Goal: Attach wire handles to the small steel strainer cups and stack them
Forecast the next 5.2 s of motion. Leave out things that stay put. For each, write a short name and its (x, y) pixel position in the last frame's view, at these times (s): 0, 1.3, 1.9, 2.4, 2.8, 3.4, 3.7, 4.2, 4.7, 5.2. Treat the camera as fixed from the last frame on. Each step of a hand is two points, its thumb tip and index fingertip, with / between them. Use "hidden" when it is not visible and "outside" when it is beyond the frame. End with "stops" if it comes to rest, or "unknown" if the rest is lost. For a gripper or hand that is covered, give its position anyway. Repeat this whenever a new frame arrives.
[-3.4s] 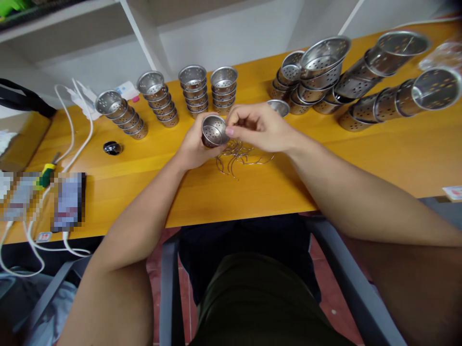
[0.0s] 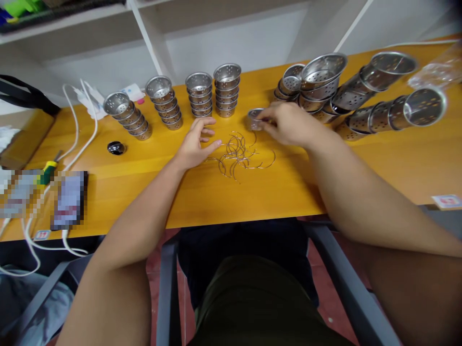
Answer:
small perforated steel strainer cup: (255, 119) (227, 138) (224, 136) (196, 127) (199, 130) (199, 129) stops
small perforated steel strainer cup: (323, 70) (323, 70) (323, 70) (323, 70) (323, 70) (330, 62) (335, 38) (229, 126) (228, 134) (232, 135)
small perforated steel strainer cup: (319, 90) (319, 90) (319, 90) (319, 90) (318, 85) (317, 79) (307, 65) (221, 143) (214, 146) (216, 145)
left hand: (218, 144)/(214, 125) (233, 161)/(228, 120) (231, 153)/(222, 124) (208, 139)/(192, 123) (207, 142)/(193, 121) (208, 142)/(192, 118) (211, 138)/(191, 108) (234, 162)/(222, 111) (232, 161)/(225, 119) (233, 160)/(228, 117)
right hand: (259, 126)/(252, 130) (223, 128)/(223, 128) (231, 119)/(229, 118) (238, 146)/(240, 147) (286, 89)/(284, 69) (306, 93)/(309, 73) (285, 87)/(297, 67) (213, 157)/(226, 136) (227, 147)/(230, 137) (228, 125)/(228, 123)

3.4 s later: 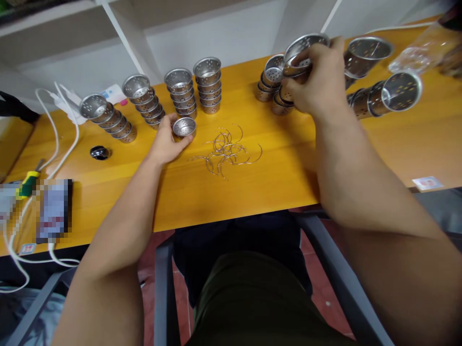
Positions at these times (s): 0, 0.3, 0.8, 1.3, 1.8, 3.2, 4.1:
small perforated steel strainer cup: (305, 52) (300, 26) (203, 124) (203, 132) (208, 133) (210, 134) (224, 105)
small perforated steel strainer cup: (296, 70) (281, 56) (204, 142) (198, 145) (199, 144) (198, 143) (169, 129)
left hand: (195, 141)/(178, 117) (197, 136)/(174, 107) (220, 159)/(203, 108) (218, 158)/(208, 116) (218, 158)/(211, 115) (219, 156)/(210, 120) (190, 139)/(173, 108)
right hand: (288, 85)/(290, 64) (265, 80)/(274, 58) (197, 156)/(210, 134) (211, 145)/(213, 135) (210, 122)/(211, 120) (226, 103)/(222, 99) (218, 129)/(222, 98)

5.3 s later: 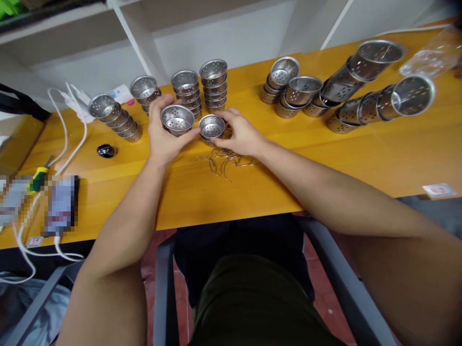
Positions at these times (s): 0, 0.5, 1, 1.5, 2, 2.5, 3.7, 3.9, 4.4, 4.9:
small perforated steel strainer cup: (212, 136) (213, 136) (213, 135) (210, 134) (206, 133) (202, 132) (208, 140) (208, 140) (208, 140) (194, 136)
small perforated steel strainer cup: (212, 126) (213, 126) (213, 126) (210, 124) (206, 122) (202, 120) (208, 132) (207, 132) (208, 132) (194, 129)
small perforated steel strainer cup: (177, 120) (191, 128) (191, 127) (196, 125) (202, 127) (178, 110) (207, 118) (206, 119) (207, 119) (193, 118)
left hand: (199, 140)/(173, 100) (207, 144)/(190, 113) (210, 143)/(188, 108) (212, 147)/(194, 108) (215, 145)/(205, 112) (192, 127)/(170, 96) (209, 144)/(206, 111) (208, 143)/(206, 111) (207, 143)/(205, 110) (198, 140)/(189, 108)
right hand: (209, 143)/(207, 119) (207, 144)/(206, 123) (207, 144)/(203, 119) (208, 152)/(192, 142) (202, 147)/(207, 142) (220, 149)/(233, 144) (212, 132)/(207, 127) (210, 135)/(207, 128) (209, 133)/(208, 133) (214, 134)/(209, 108)

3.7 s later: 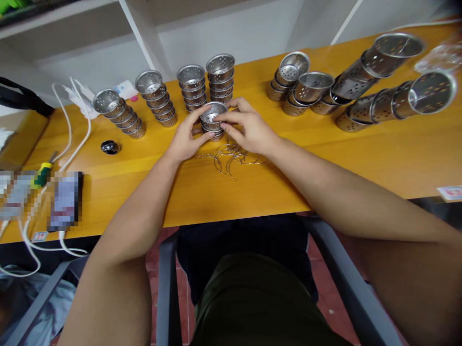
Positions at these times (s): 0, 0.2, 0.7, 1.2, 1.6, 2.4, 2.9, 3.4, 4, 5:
small perforated steel strainer cup: (214, 136) (213, 137) (214, 137) (200, 133) (193, 133) hidden hidden hidden hidden hidden
small perforated steel strainer cup: (213, 129) (212, 129) (213, 129) (199, 126) (192, 128) hidden hidden hidden hidden hidden
small perforated steel strainer cup: (213, 114) (212, 115) (213, 115) (198, 114) (192, 117) (186, 114) (186, 114) (186, 114) hidden hidden
small perforated steel strainer cup: (313, 86) (313, 86) (313, 86) (313, 86) (307, 86) (222, 113) (215, 125) (212, 122) (186, 104) (205, 114)
left hand: (214, 141)/(212, 107) (213, 140)/(211, 108) (212, 140)/(210, 106) (203, 137)/(194, 104) (203, 135)/(189, 103) (226, 149)/(210, 98) (222, 147)/(216, 106) (223, 146)/(211, 100) (195, 120)/(171, 88) (203, 129)/(199, 101)
right hand: (218, 128)/(212, 124) (215, 132)/(212, 125) (215, 130)/(213, 130) (220, 131)/(215, 104) (282, 108)/(304, 98) (222, 143)/(223, 135) (218, 147)/(218, 144) (223, 142)/(221, 142) (225, 149)/(220, 143) (210, 142)/(198, 122)

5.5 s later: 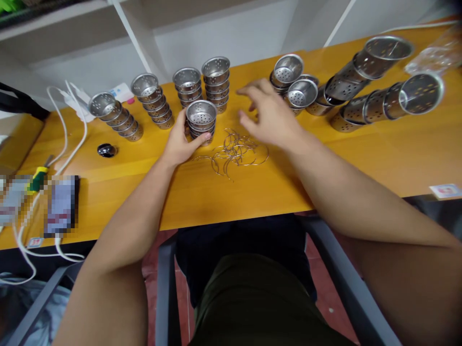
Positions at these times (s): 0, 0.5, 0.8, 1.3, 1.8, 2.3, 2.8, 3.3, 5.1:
small perforated steel strainer cup: (302, 94) (296, 94) (299, 56) (215, 132) (216, 125) (210, 122) (183, 98) (195, 103) (191, 100)
left hand: (209, 141)/(196, 106) (195, 132)/(166, 92) (191, 124)/(167, 88) (220, 154)/(218, 109) (222, 145)/(216, 105) (220, 150)/(202, 99) (193, 121)/(166, 84) (199, 125)/(186, 91) (207, 133)/(187, 92)
right hand: (232, 118)/(233, 94) (274, 117)/(293, 115) (287, 69)/(291, 78) (211, 156)/(210, 153) (212, 141)/(222, 140) (227, 140)/(236, 134) (223, 150)/(221, 142) (209, 146)/(197, 106) unknown

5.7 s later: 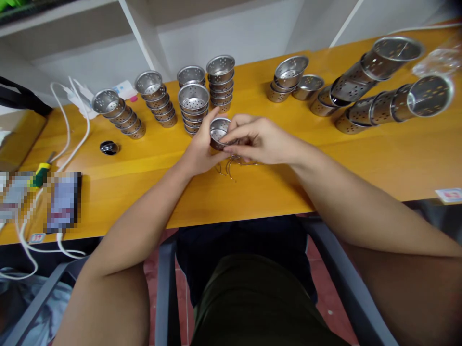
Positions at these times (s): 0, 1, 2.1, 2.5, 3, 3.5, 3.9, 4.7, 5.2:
small perforated steel strainer cup: (220, 133) (221, 135) (257, 112) (259, 107) (259, 107) (259, 107) (259, 107) (259, 107) hidden
small perforated steel strainer cup: (291, 70) (291, 70) (291, 70) (294, 71) (219, 112) (222, 127) (225, 131) (225, 130) (240, 128)
left hand: (234, 153)/(221, 108) (231, 152)/(219, 111) (227, 152)/(225, 126) (227, 151)/(226, 128) (229, 148)/(214, 105) (216, 132)/(220, 111) (217, 135)/(223, 116) (217, 136)/(216, 125) (225, 148)/(222, 116)
right hand: (225, 151)/(221, 147) (236, 149)/(239, 147) (249, 118)/(258, 103) (289, 91)/(282, 83) (223, 138)/(232, 129) (227, 150)/(232, 143) (226, 147)/(230, 142) (245, 132)/(249, 135) (229, 151)/(227, 116)

